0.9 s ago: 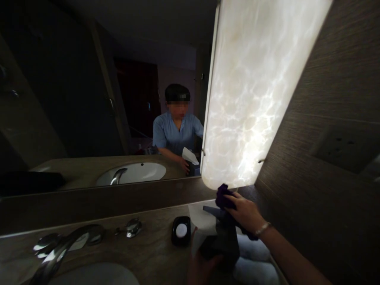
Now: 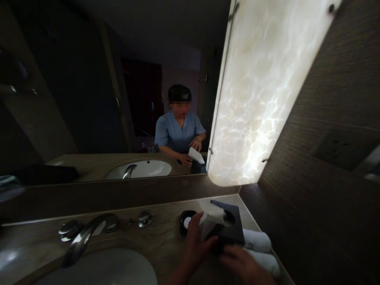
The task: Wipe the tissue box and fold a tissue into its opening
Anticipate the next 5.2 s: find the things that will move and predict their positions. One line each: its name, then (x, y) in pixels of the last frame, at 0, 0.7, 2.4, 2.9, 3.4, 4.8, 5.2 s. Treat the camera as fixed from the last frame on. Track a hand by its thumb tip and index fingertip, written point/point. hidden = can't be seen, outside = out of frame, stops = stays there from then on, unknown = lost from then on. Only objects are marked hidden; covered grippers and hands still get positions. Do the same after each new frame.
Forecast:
white tissue: (211, 219) (228, 207) outside outside outside (226, 221) (225, 216)
left hand: (213, 235)/(204, 216) (220, 213)/(219, 204) outside outside outside unknown
right hand: (226, 265)/(217, 229) (236, 199)/(233, 200) unknown

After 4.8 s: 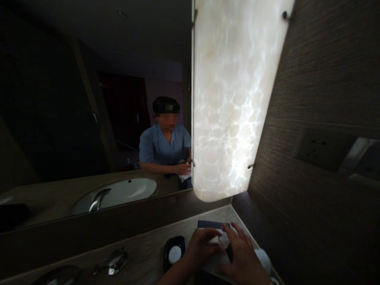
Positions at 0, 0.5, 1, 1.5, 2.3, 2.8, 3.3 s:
white tissue: (217, 250) (215, 244) (217, 248) (214, 236) hidden hidden (219, 242)
right hand: (224, 265)/(223, 229) (223, 242)/(223, 247) (227, 249)/(222, 250) (225, 237)/(217, 240) unknown

